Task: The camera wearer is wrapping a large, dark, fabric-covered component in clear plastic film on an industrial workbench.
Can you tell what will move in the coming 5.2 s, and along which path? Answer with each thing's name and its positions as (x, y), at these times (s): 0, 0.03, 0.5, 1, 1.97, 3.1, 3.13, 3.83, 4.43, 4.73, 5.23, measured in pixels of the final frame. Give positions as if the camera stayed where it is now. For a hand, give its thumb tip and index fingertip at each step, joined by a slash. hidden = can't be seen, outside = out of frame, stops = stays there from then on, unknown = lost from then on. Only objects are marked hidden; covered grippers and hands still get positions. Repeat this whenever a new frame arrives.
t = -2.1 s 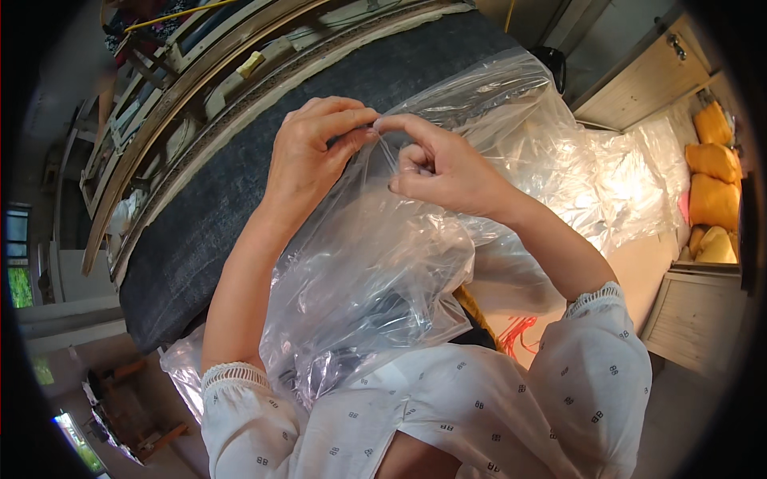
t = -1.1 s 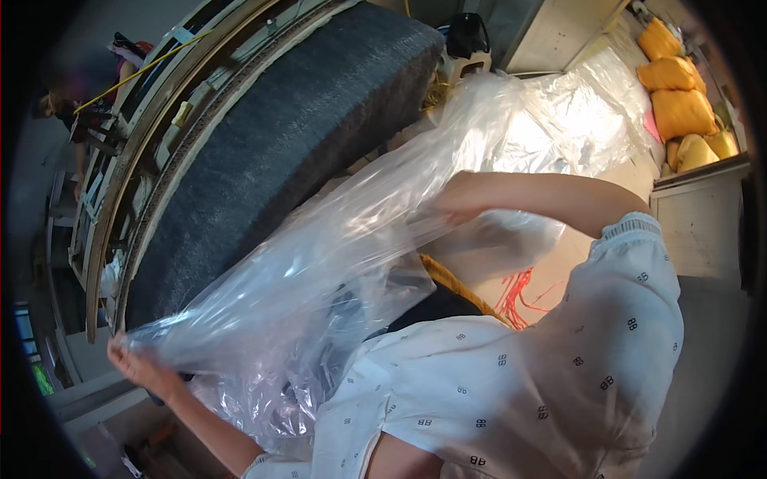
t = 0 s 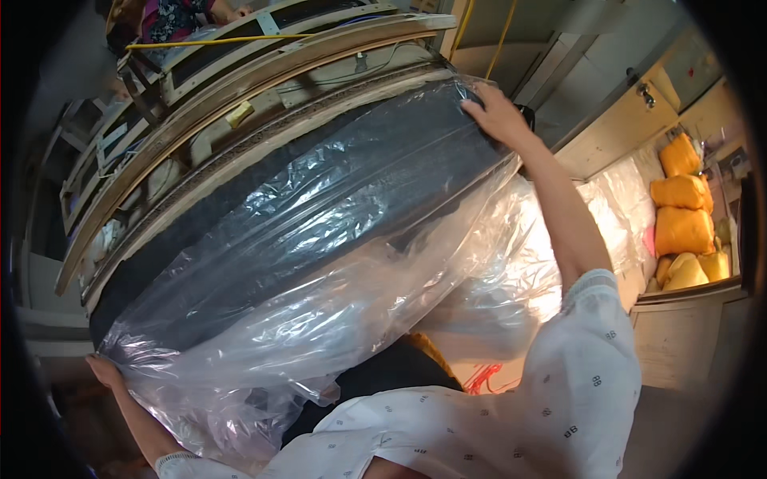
clear plastic film sheet: (318, 251) (322, 251) (237, 322) (235, 327) (293, 345) (298, 278) (301, 277) (289, 294) (241, 309) (240, 292) (238, 293)
left hand: (93, 351)/(90, 350) (92, 347)/(88, 346) (90, 314)/(90, 313) (93, 300)/(94, 301) (101, 287)/(99, 286) (95, 409)/(95, 407) (97, 415)/(97, 413) (142, 472)/(141, 467) (92, 303)/(94, 302) (90, 280)/(91, 280) (81, 304)/(84, 304)
right hand: (471, 110)/(479, 95) (466, 103)/(473, 87) (447, 73)/(454, 69) (111, 315)/(117, 318) (690, 136)/(689, 117) (356, 184)/(346, 144) (352, 185)/(343, 145) (326, 118)/(327, 112) (444, 70)/(448, 68) (442, 62)/(448, 63) (449, 54)/(456, 61)

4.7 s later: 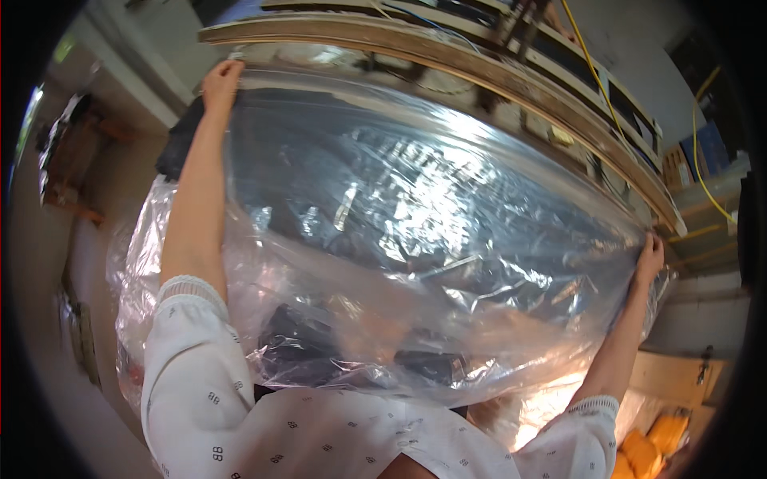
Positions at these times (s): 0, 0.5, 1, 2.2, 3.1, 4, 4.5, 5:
clear plastic film sheet: (401, 239) (410, 244) (458, 261) (448, 307) (398, 320) (436, 229) (441, 229) (434, 258)
left hand: (240, 62)/(238, 64) (201, 70)/(203, 74) (163, 88)/(164, 87) (182, 236)/(180, 240) (178, 317)/(177, 312) (279, 62)/(277, 64) (270, 66)/(263, 71) (220, 110)/(220, 113)
right hand: (650, 234)/(650, 235) (658, 235)/(654, 239) (636, 287)/(640, 288) (567, 285)/(587, 252) (551, 218)/(557, 208) (614, 202)/(614, 208) (632, 209)/(634, 222) (608, 226)/(606, 228)

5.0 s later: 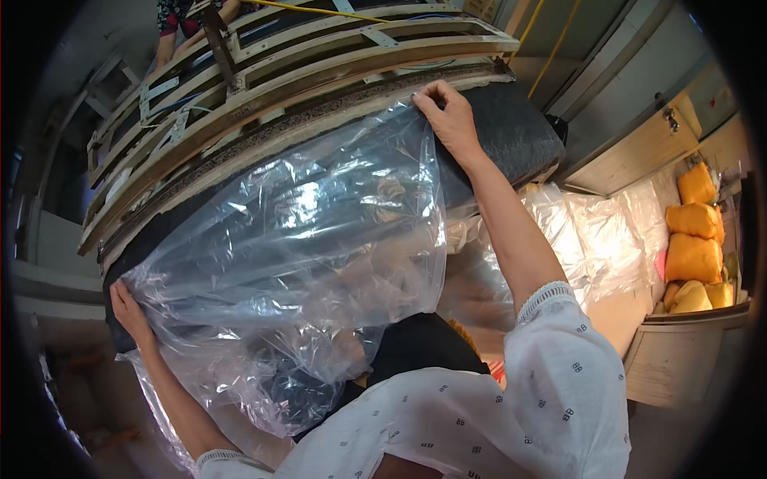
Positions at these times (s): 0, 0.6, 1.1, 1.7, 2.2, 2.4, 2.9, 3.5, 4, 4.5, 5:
clear plastic film sheet: (300, 257) (293, 260) (255, 326) (248, 360) (260, 360) (288, 348) (340, 295) (337, 217) (317, 230) (359, 228) (353, 216)
left hand: (117, 284)/(120, 286) (422, 355)/(414, 301) (253, 377)/(253, 374) (159, 396)/(155, 384) (266, 313)/(257, 278) (269, 301)/(262, 279) (109, 269)/(105, 262) (105, 315)/(103, 318) (90, 289)/(84, 288) (165, 247)/(153, 230) (156, 247)/(144, 234)
right hand: (417, 99)/(423, 101) (449, 111)/(455, 105) (382, 151)/(387, 136) (315, 281)/(307, 256) (316, 305)/(315, 295) (353, 302)/(348, 288) (558, 257)/(558, 257) (509, 123)/(519, 97) (515, 109)/(527, 99) (551, 169)/(552, 176) (520, 246)/(518, 247)

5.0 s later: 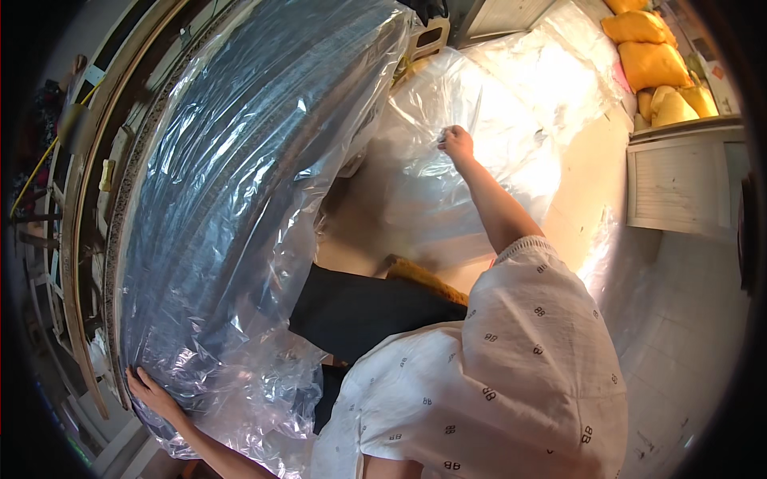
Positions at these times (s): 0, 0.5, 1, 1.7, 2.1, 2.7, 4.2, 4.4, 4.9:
clear plastic film sheet: (234, 234) (222, 156) stops
clear plastic film sheet: (461, 150) (510, 198) (555, 223) (591, 329) (238, 428) (240, 428) outside outside (203, 471)
left hand: (138, 371)/(127, 368) (149, 342)/(132, 329) (414, 236)/(416, 242) (412, 345)/(406, 339) outside (231, 463)/(236, 456) (137, 416)/(134, 413) (152, 427)/(153, 428) (160, 431)/(160, 432)
right hand: (444, 131)/(443, 132) (488, 154)/(481, 160) (506, 252)/(503, 255) (437, 302)/(439, 295) (451, 229)/(438, 194) (182, 437)/(166, 430) (178, 399)/(170, 387) (185, 367)/(194, 361) (170, 321)/(178, 310)

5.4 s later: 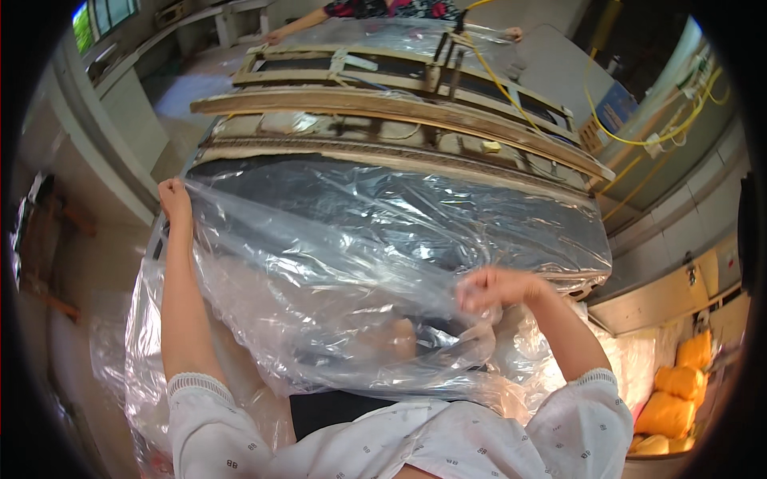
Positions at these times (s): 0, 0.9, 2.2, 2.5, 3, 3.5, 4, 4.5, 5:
clear plastic film sheet: (342, 299) (445, 275) (450, 269) (399, 272) (388, 253) (373, 249) (438, 262) (464, 290) (489, 295)
left hand: (176, 179)/(176, 181) (115, 197)/(111, 194) (71, 280)/(75, 269) (187, 165)/(182, 165) (216, 138)/(212, 139) (191, 146)/(197, 148) (133, 164)/(128, 165) (400, 245)/(396, 228) (247, 272)/(239, 271)
right hand: (466, 305)/(463, 306) (613, 206)/(621, 202) (577, 175)/(571, 170) (594, 208)/(595, 206) (594, 198)/(595, 198) (601, 198)/(603, 202) (588, 230)/(593, 226) (578, 246)/(591, 238) (554, 254)/(561, 229)

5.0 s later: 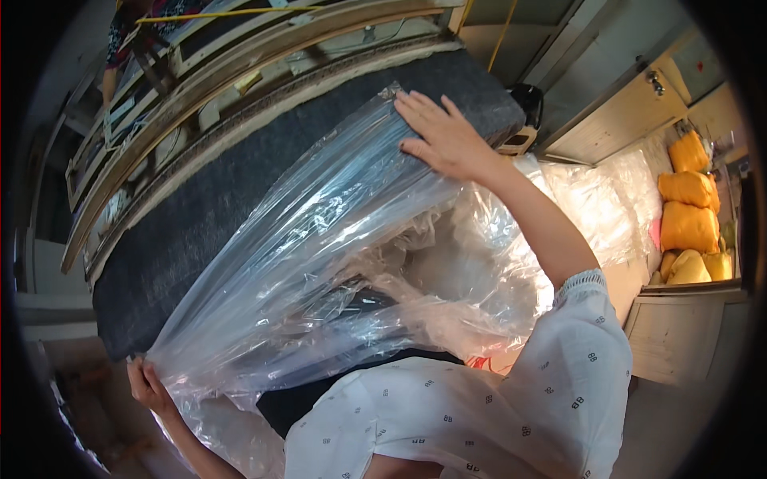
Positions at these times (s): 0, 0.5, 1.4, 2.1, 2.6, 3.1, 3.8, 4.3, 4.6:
clear plastic film sheet: (324, 257) (322, 267) (276, 296) (246, 268) (261, 246) (254, 245) (252, 278) (237, 286) (213, 322)
left hand: (145, 363)/(143, 364) (198, 404)/(194, 398) (125, 393)/(122, 385) (95, 323)/(95, 315) (110, 230)/(113, 229) (106, 240)/(111, 245) (177, 194)/(173, 187) (211, 340)/(192, 332) (190, 385)/(184, 385)
right hand: (407, 144)/(403, 104) (387, 94)/(389, 86) (352, 174)/(347, 152) (362, 27)/(366, 25) (373, 53)/(377, 53) (393, 38)/(404, 43) (448, 79)/(447, 63) (327, 168)/(307, 139) (314, 139)/(307, 116)

